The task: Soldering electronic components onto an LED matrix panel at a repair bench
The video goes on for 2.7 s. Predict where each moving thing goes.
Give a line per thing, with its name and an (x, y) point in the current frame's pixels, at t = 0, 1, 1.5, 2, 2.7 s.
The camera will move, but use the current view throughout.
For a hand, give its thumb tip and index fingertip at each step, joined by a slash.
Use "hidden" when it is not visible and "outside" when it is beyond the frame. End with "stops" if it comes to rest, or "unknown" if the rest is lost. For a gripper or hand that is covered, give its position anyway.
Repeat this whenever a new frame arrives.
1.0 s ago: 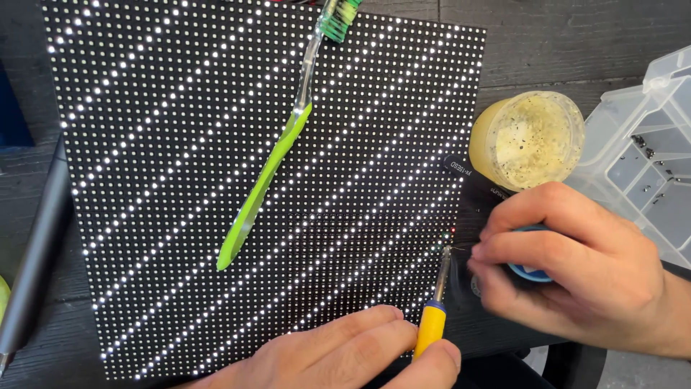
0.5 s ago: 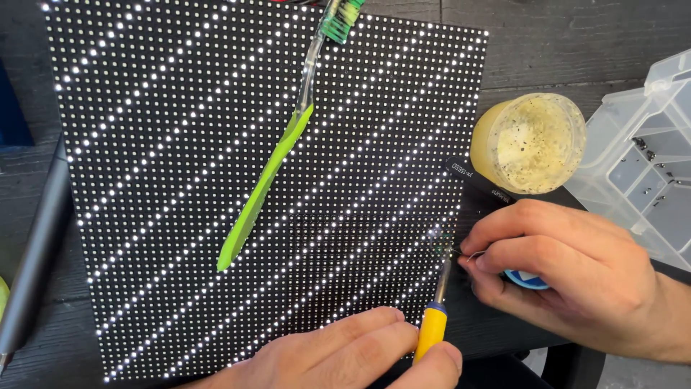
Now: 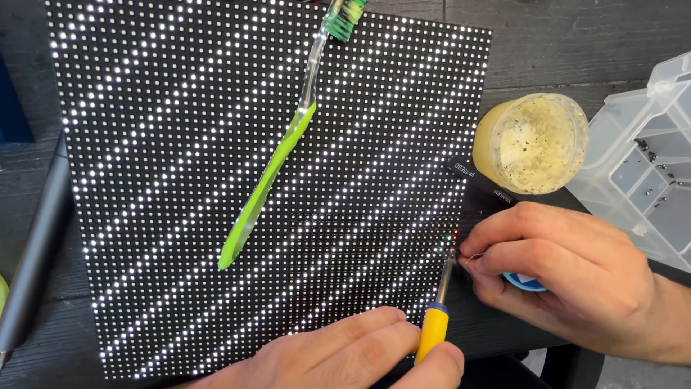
yellow and blue soldering iron: (434, 328) (435, 335) (436, 366) hidden hidden
small blue solder wire spool: (526, 279) (528, 278) (571, 272) (599, 241) (630, 348)
left hand: (425, 365)/(444, 358) (427, 371)/(445, 366) outside unknown
right hand: (469, 272)/(482, 269) (474, 273)/(485, 268) (488, 296)/(523, 250) (590, 252)/(597, 222) (575, 338)/(633, 331)

